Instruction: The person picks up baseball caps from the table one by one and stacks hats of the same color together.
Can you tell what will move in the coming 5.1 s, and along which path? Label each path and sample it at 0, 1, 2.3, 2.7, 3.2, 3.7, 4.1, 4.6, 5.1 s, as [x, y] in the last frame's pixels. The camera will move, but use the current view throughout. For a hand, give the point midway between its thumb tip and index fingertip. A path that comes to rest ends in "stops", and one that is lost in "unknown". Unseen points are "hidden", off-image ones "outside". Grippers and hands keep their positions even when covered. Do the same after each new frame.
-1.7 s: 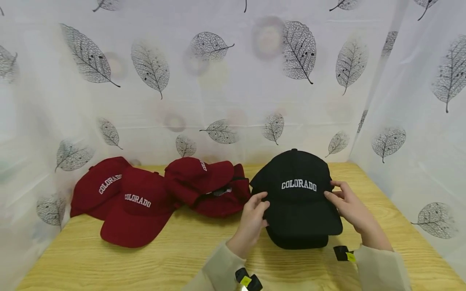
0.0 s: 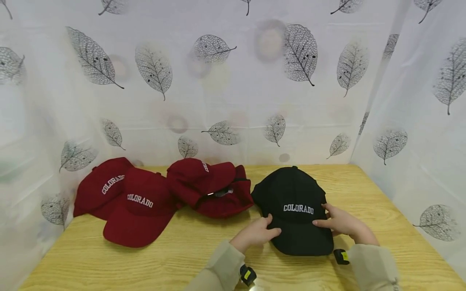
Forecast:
black COLORADO baseball cap: [294, 209] [293, 216] [299, 232] [300, 235] [297, 245] [296, 243] [296, 242] stops
left hand: [277, 224] [272, 237] [271, 198] [269, 204] [265, 213] [269, 208] [268, 205] [267, 200] [266, 201]
right hand: [319, 212] [316, 218] [317, 192] [316, 200] [317, 211] [310, 208] stops

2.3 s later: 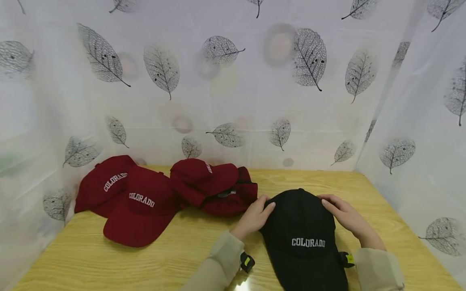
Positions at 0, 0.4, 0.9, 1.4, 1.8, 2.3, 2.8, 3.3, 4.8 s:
black COLORADO baseball cap: [302, 238] [303, 241] [300, 252] [299, 250] [299, 249] [297, 247] [296, 246] [296, 249] [298, 235]
left hand: [275, 203] [272, 208] [268, 217] [273, 213] [271, 209] [270, 205] [269, 205] [274, 209] [274, 247]
right hand: [322, 198] [320, 207] [322, 218] [315, 215] [313, 212] [313, 216] [314, 214] [313, 214] [304, 217]

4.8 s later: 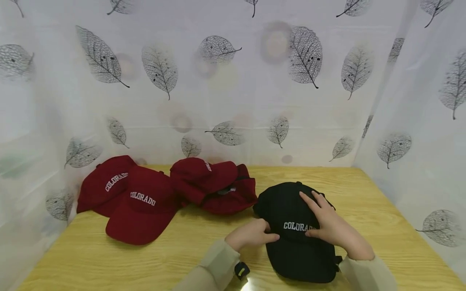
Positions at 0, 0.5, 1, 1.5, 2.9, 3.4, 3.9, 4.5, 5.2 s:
black COLORADO baseball cap: [296, 230] [295, 211] [296, 210] stops
left hand: [273, 242] [278, 228] [278, 229] [279, 228] [277, 219] [281, 221] [279, 222] [277, 223] [249, 212]
right hand: [302, 213] [309, 199] [318, 204] [321, 206] [321, 210] [322, 210] [321, 211] [320, 212] [310, 211]

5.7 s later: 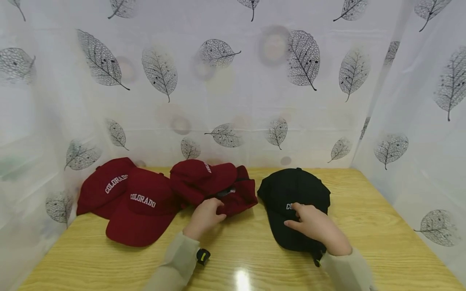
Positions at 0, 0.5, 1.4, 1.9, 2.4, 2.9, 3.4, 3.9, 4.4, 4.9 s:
red COLORADO baseball cap: [232, 196] [230, 196] [212, 170] [211, 195] [230, 220] [240, 241] [244, 253] [243, 253] [236, 244] [236, 244]
left hand: [225, 212] [220, 211] [192, 178] [194, 176] [218, 188] [230, 201] [237, 211] [224, 215] [216, 201] [216, 201]
right hand: [287, 217] [272, 215] [270, 215] [269, 216] [269, 213] [266, 202] [259, 216] [261, 216] [262, 210] [266, 208]

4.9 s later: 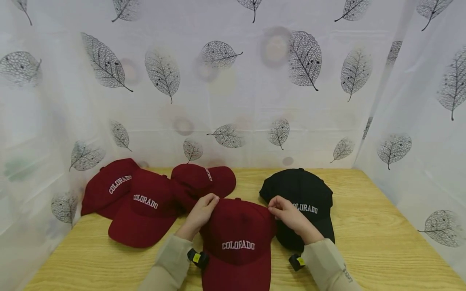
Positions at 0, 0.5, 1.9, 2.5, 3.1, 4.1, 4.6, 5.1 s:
red COLORADO baseball cap: [201, 184] [201, 184] [201, 184] [202, 185] [203, 185] [196, 183] [194, 178] [196, 175]
left hand: [218, 202] [219, 200] [185, 185] [179, 185] [182, 195] [183, 178] [177, 170] [175, 167]

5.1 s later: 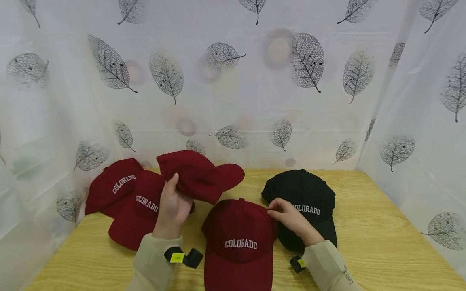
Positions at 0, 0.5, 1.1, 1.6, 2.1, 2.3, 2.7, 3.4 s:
red COLORADO baseball cap: [199, 175] [217, 184] [239, 215] [249, 234] [255, 238] [255, 237] [254, 235] [249, 239]
left hand: [178, 167] [190, 173] [210, 189] [222, 202] [233, 209] [233, 207] [227, 201] [227, 195]
right hand: [268, 212] [271, 205] [273, 197] [268, 203] unknown

